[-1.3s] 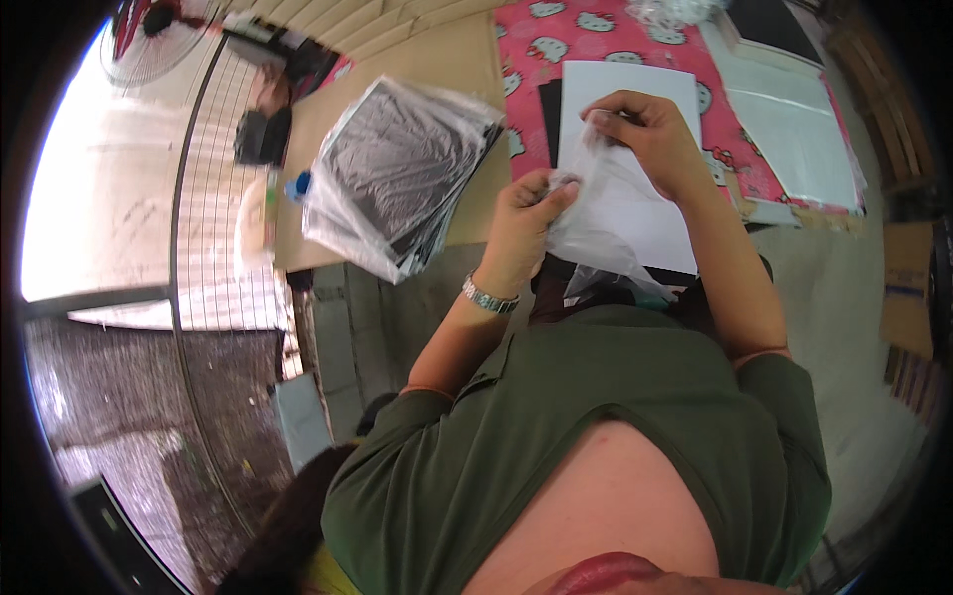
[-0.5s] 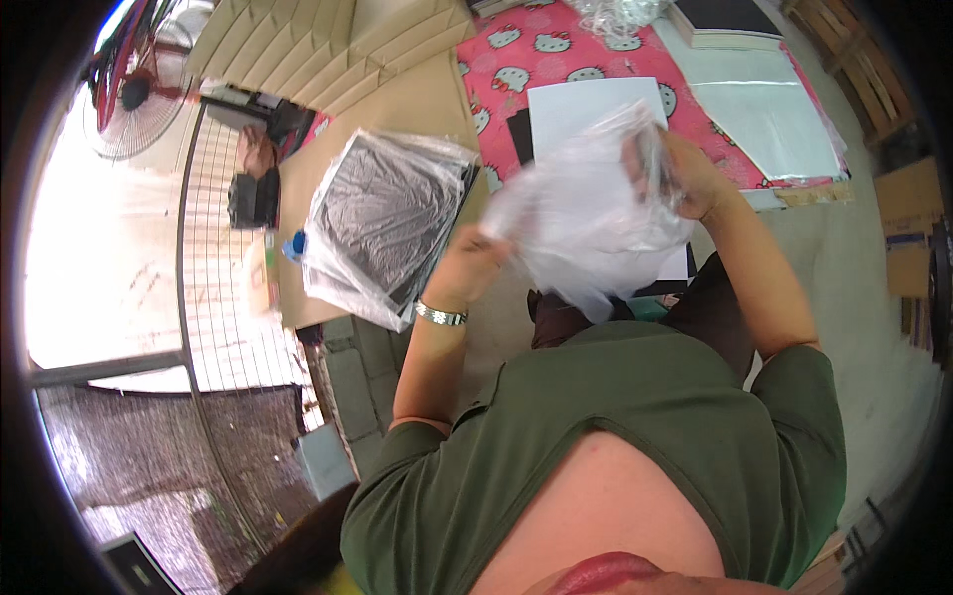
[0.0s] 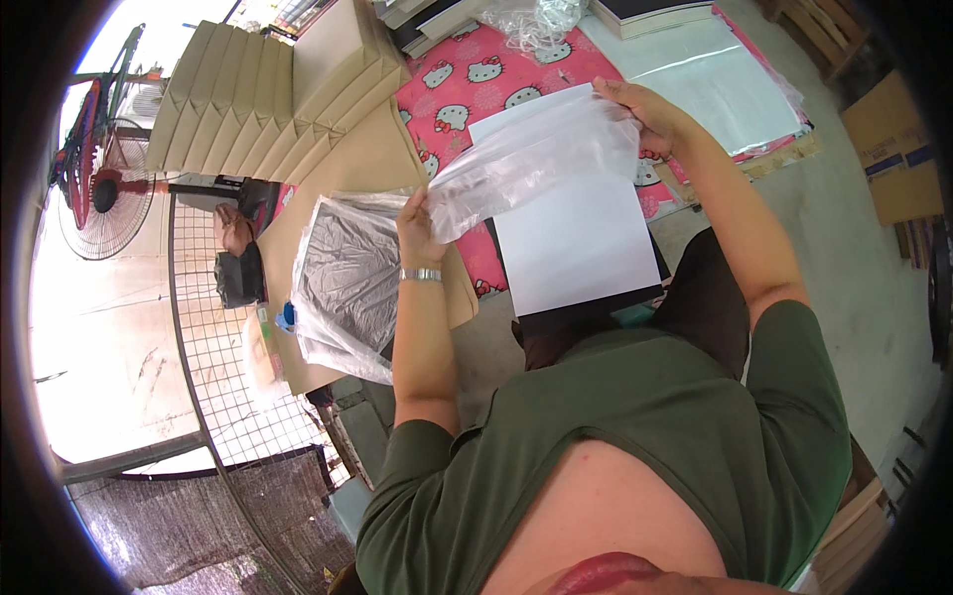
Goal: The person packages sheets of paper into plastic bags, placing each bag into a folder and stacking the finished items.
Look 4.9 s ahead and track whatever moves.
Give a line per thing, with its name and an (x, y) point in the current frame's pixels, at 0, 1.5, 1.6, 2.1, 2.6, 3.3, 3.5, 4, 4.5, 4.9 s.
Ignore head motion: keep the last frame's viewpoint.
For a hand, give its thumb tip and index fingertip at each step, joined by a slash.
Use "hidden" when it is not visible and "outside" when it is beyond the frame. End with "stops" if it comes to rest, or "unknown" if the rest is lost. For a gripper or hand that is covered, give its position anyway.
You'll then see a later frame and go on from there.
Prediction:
white board sheet: (566, 208) (515, 172) (532, 177) (555, 250) (395, 228) (345, 295) stops
clear plastic bag: (533, 161) (500, 147) (525, 161) (555, 251) (395, 227) (345, 295) stops
clear plastic bag: hidden hidden hidden hidden (693, 87) (695, 83) (690, 80) (699, 89) (501, 362) (457, 401)
left hand: (434, 182)/(454, 176) (458, 260)/(461, 269) (477, 267)/(481, 278) (512, 353)/(511, 371) (411, 351)/(425, 353) (413, 347)/(417, 349) (391, 326)/(369, 321) (449, 311)/(437, 307) (424, 303)/(452, 296) (465, 334)/(463, 310)
right hand: (599, 95)/(588, 98) (648, 195)/(641, 186) (649, 195)/(643, 192) (646, 325)/(645, 327) (524, 263)/(529, 253) (711, 137)/(708, 113) (714, 134)/(706, 109) (697, 128)/(696, 120) (491, 253)/(499, 251) (470, 286)/(486, 288)

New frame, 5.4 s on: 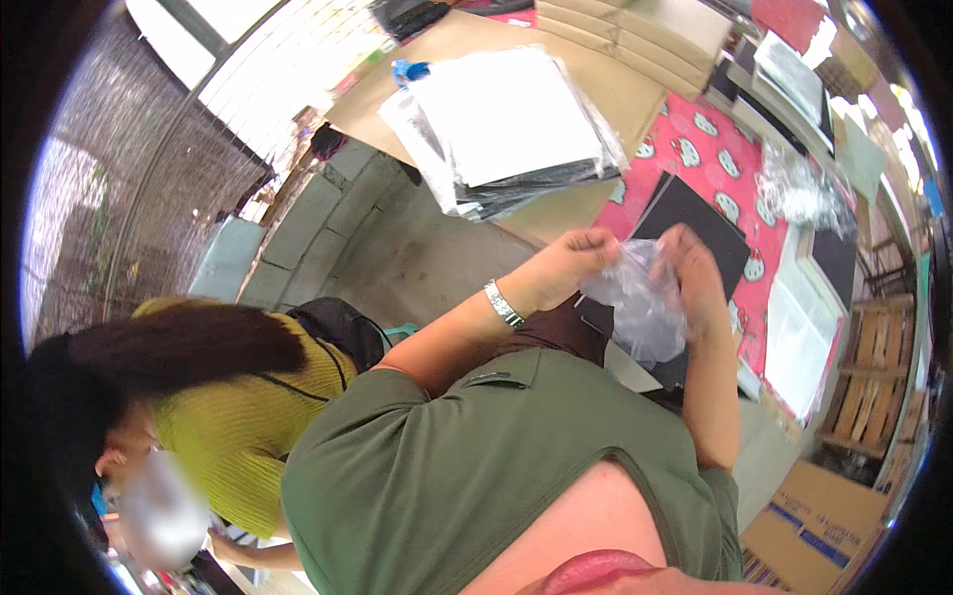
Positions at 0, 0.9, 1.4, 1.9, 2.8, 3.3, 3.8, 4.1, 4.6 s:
black board sheet: (670, 275) (670, 275) (670, 275) (670, 275) (677, 275) (727, 253) (711, 269) (705, 350) (652, 106)
clear plastic bag: (640, 297) (646, 272) (619, 287) (680, 263) (736, 194) (758, 226) (711, 269) (705, 349) (652, 106)
left hand: (610, 244)/(620, 250) (567, 178)/(600, 172) (569, 200)/(599, 207) (612, 197)/(631, 214) (691, 145)/(684, 150) (686, 130)/(680, 144) (590, 242)/(592, 237) (628, 311)/(643, 290) (599, 212)/(597, 205)
right hand: (663, 251)/(654, 246) (718, 323)/(713, 306) (717, 327)/(711, 308) (761, 290)/(757, 269) (784, 227)/(784, 234) (853, 314)/(848, 272) (716, 332)/(722, 319) (746, 369)/(753, 349) (707, 231)/(723, 217)

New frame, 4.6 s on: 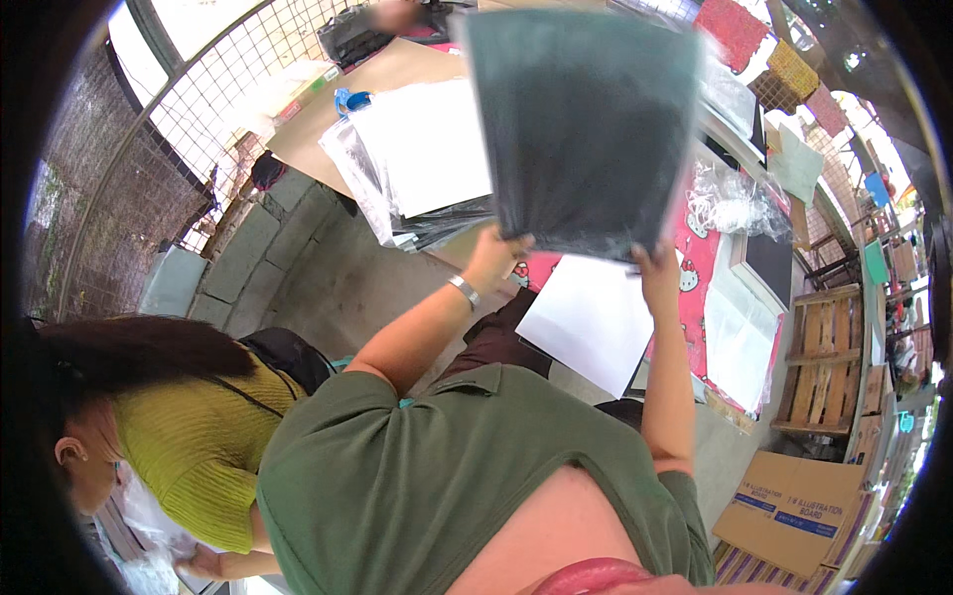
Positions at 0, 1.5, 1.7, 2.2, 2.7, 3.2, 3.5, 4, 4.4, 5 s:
black board sheet: (584, 134) (444, 147) stops
clear plastic bag: (584, 134) (444, 147) stops
clear plastic bag: hidden (684, 340) (632, 351) (612, 294) (632, 246) (638, 267) (649, 255) (651, 247) (655, 240) (610, 332)
left hand: (532, 237)/(530, 231) (614, 349)/(627, 314) (626, 297)/(629, 297) (614, 241)/(619, 247) (611, 180)/(611, 169) (648, 218)/(650, 206) (651, 206)/(662, 186) (648, 198)/(653, 168) (668, 207)/(666, 167) (620, 236)/(614, 268)
right hand: (638, 248)/(653, 234) (635, 310)/(633, 314) (677, 276)/(667, 282) (641, 249)/(635, 238) (657, 242)/(652, 212) (686, 210)/(684, 216) (701, 201)/(695, 214) (712, 196)/(703, 206) (745, 191)/(735, 192) (681, 361)/(675, 355)

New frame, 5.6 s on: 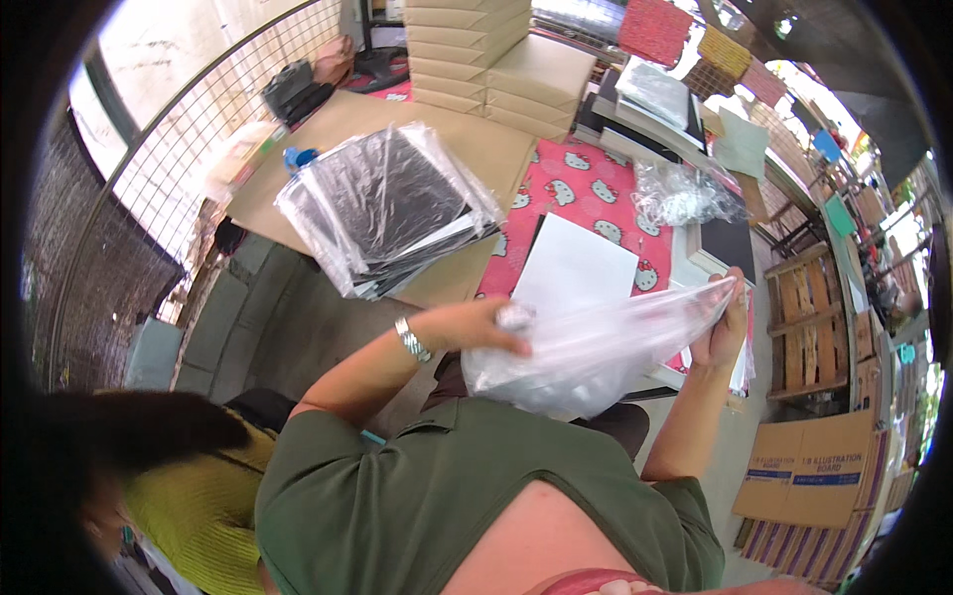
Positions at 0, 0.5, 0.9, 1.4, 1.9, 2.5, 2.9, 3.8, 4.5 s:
white board sheet: (573, 290) (573, 290) (573, 290) (565, 313) (589, 266) (611, 200) (582, 202) (483, 232) (400, 201)
clear plastic bag: (618, 339) (646, 362) (627, 321) (592, 241) (623, 190) (620, 177) (585, 201) (483, 232) (400, 201)
clear plastic bag: hidden (534, 375) (510, 347) (534, 318) (544, 247) (509, 267) (521, 348) (458, 346) (506, 311)
left hand: (524, 336)/(527, 317) (547, 348)/(557, 326) (527, 262)/(540, 270) (545, 210)/(536, 212) (569, 145)/(555, 150) (534, 168)/(534, 176) (524, 256)/(518, 257) (404, 300)/(408, 301) (511, 265)/(515, 235)
right hand: (744, 282)/(727, 285) (695, 331)/(695, 305) (694, 288)/(688, 282) (641, 259)/(644, 255) (689, 208)/(682, 207) (665, 247)/(662, 240) (618, 272)/(620, 270) (537, 323)/(537, 298) (549, 264)/(543, 236)

